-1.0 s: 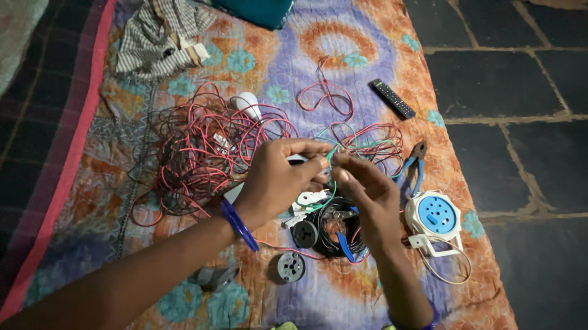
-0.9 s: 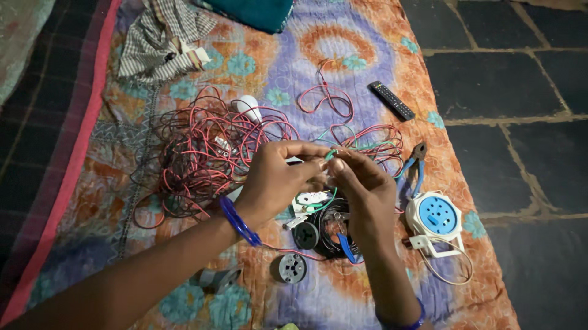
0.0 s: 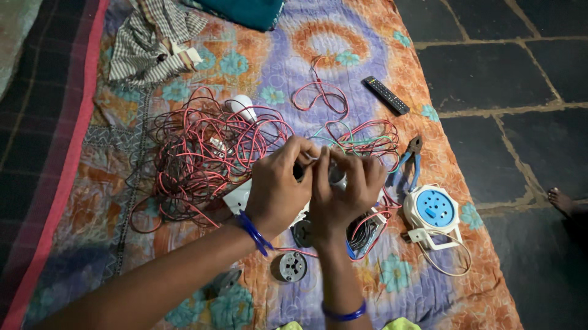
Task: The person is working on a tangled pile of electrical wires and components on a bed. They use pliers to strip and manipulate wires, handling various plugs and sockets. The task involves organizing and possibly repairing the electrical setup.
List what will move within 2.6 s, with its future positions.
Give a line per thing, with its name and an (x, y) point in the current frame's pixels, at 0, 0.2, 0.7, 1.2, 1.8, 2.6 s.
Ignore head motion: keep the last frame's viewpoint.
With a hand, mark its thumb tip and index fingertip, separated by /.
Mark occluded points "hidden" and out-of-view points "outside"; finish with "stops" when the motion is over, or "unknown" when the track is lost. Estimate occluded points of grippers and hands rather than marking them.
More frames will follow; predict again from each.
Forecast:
thin green wire: (319, 158) (326, 151) (325, 155) (324, 150) (336, 117) (338, 133)
left hand: (317, 159)/(311, 152) (317, 161)/(308, 156) (311, 161)/(321, 150) (312, 146)/(318, 144) (331, 117)/(333, 107) (336, 133)/(340, 124)
right hand: (327, 149)/(331, 159) (357, 135)/(352, 144) (339, 163)/(335, 153) (334, 154)/(332, 148) (355, 117)/(345, 119) (354, 123)/(347, 131)

